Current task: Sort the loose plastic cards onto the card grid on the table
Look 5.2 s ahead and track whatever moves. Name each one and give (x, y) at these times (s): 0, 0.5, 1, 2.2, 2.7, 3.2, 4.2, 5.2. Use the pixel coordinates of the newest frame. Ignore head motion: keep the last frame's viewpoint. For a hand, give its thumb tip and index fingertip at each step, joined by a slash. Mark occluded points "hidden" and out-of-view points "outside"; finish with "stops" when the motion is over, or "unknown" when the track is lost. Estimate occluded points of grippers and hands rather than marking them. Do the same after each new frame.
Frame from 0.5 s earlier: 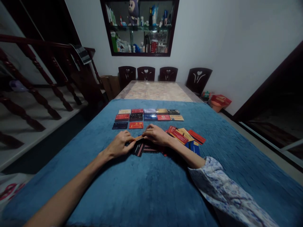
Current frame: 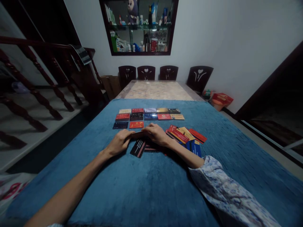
orange plastic card: (137, 134) (137, 133) (139, 132) (138, 132) (140, 133) (140, 133) (152, 130) (169, 124)
left hand: (131, 137)/(137, 134) (131, 137)/(137, 130) (132, 135)/(134, 130) (133, 138)/(134, 127) (134, 138)/(136, 129) (135, 138)/(138, 130) (146, 135)/(148, 129) (163, 128)/(164, 124)
right hand: (145, 133)/(140, 131) (146, 133)/(140, 130) (145, 134)/(139, 128) (145, 135)/(141, 125) (145, 138)/(143, 127) (146, 137)/(145, 128) (158, 136)/(157, 130) (175, 129)/(172, 122)

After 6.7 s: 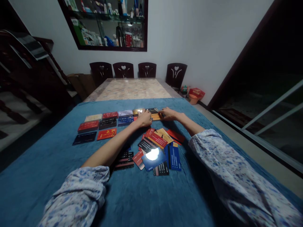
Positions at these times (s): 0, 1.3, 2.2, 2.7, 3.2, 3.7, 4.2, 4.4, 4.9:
black plastic card: (106, 172) (106, 172) (106, 172) (106, 172) (104, 170) (106, 164) (109, 158) stops
left hand: (151, 120)/(151, 119) (149, 120)/(151, 119) (129, 131)/(132, 132) (112, 144)/(115, 146) (103, 154)/(106, 157) (104, 155)/(105, 159) (110, 163)/(112, 154) (109, 164)/(112, 154) (106, 163)/(108, 159)
right hand: (161, 120)/(160, 117) (160, 119)/(159, 114) (148, 123)/(146, 123) (125, 137)/(123, 138) (116, 157)/(107, 156) (119, 156)/(111, 154) (121, 152)/(118, 147) stops

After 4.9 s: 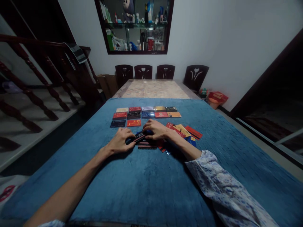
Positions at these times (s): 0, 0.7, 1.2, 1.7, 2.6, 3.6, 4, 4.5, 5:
black plastic card: (139, 137) (136, 131) (135, 130) (136, 130) (136, 131) (136, 124) (134, 117) (133, 113) (133, 113)
left hand: (135, 142)/(136, 140) (130, 134)/(133, 132) (130, 134)/(133, 127) (130, 135)/(134, 127) (132, 136)/(134, 126) (131, 129)/(134, 121) (129, 123)/(132, 116) (130, 118)/(132, 113) (130, 117)/(132, 113)
right hand: (146, 138)/(143, 134) (145, 129)/(141, 127) (145, 130)/(140, 125) (145, 133)/(139, 124) (143, 134)/(140, 124) (143, 128)/(141, 121) (141, 122)/(139, 115) (141, 116)/(140, 113) (141, 116)/(140, 114)

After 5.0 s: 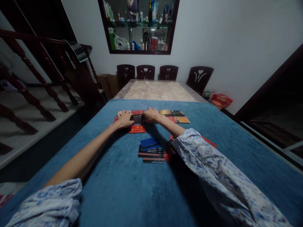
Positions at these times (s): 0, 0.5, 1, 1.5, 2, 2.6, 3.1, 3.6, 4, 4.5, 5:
left hand: (133, 122)/(134, 117) (132, 122)/(134, 117) (132, 122)/(135, 119) (132, 122)/(135, 118) (139, 129)/(142, 128) (146, 145)/(147, 142) (145, 149)/(147, 142) (145, 144)/(147, 143) (140, 139)/(144, 138) (138, 138)/(143, 132) (138, 140)/(143, 131)
right hand: (144, 120)/(144, 118) (144, 121)/(142, 118) (144, 120)/(142, 119) (146, 122)/(144, 120) (153, 128)/(150, 125) (157, 144)/(153, 137) (159, 147)/(152, 140) (158, 142)/(154, 141) (155, 134)/(154, 136) (154, 133)/(152, 133) (156, 138)/(151, 130)

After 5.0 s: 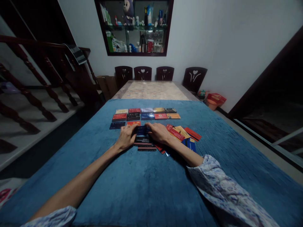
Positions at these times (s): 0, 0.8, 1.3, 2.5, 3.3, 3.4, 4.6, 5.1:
blue plastic card with white lettering: (142, 130) (142, 130) (145, 127) (148, 113) (149, 113) (149, 113) (152, 115) (152, 115)
left hand: (134, 134)/(139, 126) (137, 134)/(139, 124) (140, 132)/(142, 123) (143, 119)/(145, 115) (144, 119)/(145, 116) (144, 119)/(145, 116) (152, 123)/(154, 123) (162, 130)/(164, 130)
right hand: (150, 132)/(145, 125) (150, 133)/(146, 124) (151, 132)/(148, 123) (153, 119)/(152, 115) (153, 119)/(151, 115) (153, 119)/(151, 115) (162, 122)/(159, 119) (170, 127)/(167, 125)

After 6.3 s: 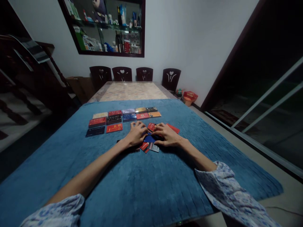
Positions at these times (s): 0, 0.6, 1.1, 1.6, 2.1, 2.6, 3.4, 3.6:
glossy blue plastic card: (150, 139) (151, 137) (152, 134) (151, 127) (150, 124) (144, 124) (143, 127) (141, 128)
left hand: (147, 134)/(149, 133) (148, 140)/(149, 139) (148, 134)/(150, 136) (143, 129)/(148, 129) (141, 127)/(145, 127) (138, 125)/(141, 123) (136, 128)/(140, 125) (134, 128)/(139, 125)
right hand: (154, 144)/(150, 136) (154, 142)/(151, 135) (155, 136)/(151, 133) (156, 127)/(154, 128) (153, 124)/(151, 122) (146, 124)/(145, 123) (150, 127)/(145, 124) (149, 127)/(144, 125)

